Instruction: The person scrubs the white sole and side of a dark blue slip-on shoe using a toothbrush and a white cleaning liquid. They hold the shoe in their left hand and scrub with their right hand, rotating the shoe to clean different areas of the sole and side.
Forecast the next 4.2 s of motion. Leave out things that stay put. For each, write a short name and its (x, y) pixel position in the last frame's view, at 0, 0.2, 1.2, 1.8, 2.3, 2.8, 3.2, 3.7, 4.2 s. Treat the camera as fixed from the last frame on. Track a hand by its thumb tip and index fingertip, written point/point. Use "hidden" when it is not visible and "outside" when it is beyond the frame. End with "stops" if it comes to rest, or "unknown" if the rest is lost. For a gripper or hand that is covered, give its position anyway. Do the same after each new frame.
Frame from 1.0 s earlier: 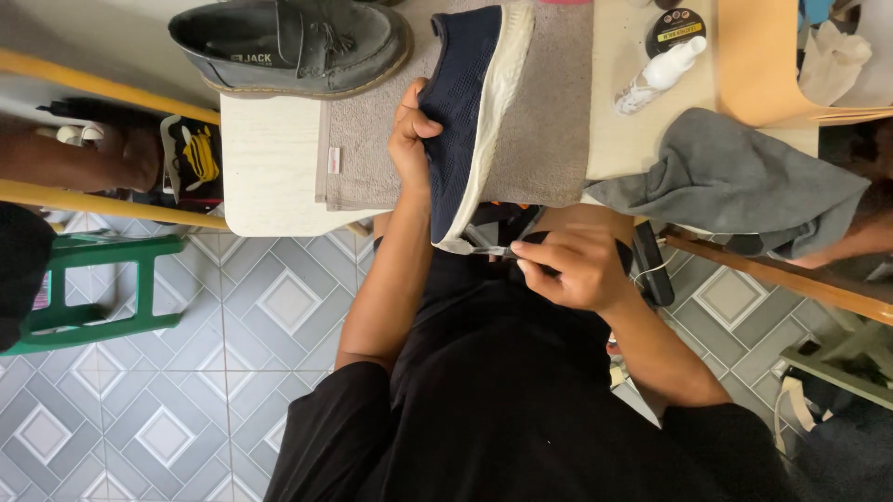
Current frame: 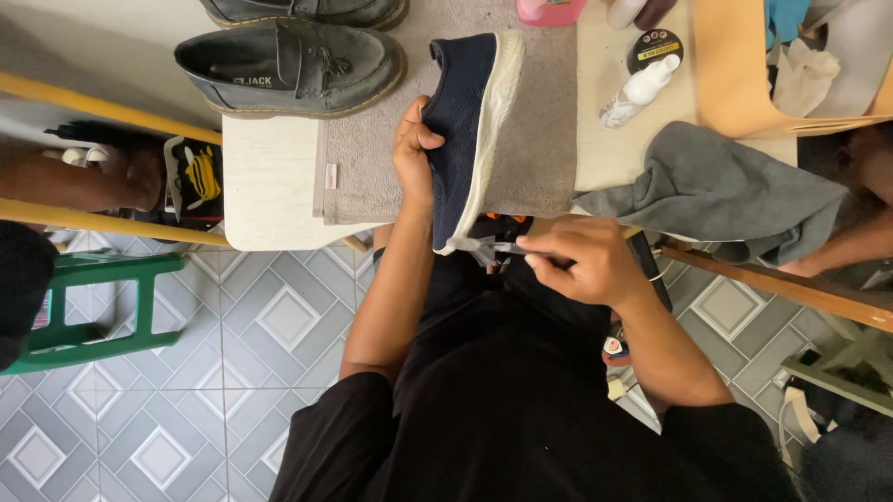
dark blue slip-on shoe with white sole: (466, 137) (469, 144) (483, 155) (484, 183) (476, 192) (470, 189) stops
clear gray toothbrush: (508, 248) (511, 246) (503, 251) (568, 191) (539, 214) (546, 207) (565, 168) (561, 181) (535, 172)
left hand: (435, 141)/(428, 122) (434, 146)/(432, 128) (438, 159)/(446, 125) (454, 186)/(464, 152) (447, 184)/(463, 151) (433, 188)/(444, 163) (431, 190)/(429, 172) (428, 192)/(428, 174) (428, 196)/(470, 166)
right hand: (531, 244)/(523, 233) (531, 249)/(524, 238) (520, 257)/(511, 245) (592, 202)/(581, 189) (562, 220)/(554, 209) (573, 213)/(563, 203) (599, 185)/(582, 169) (594, 192)/(581, 177) (561, 192)/(552, 173)

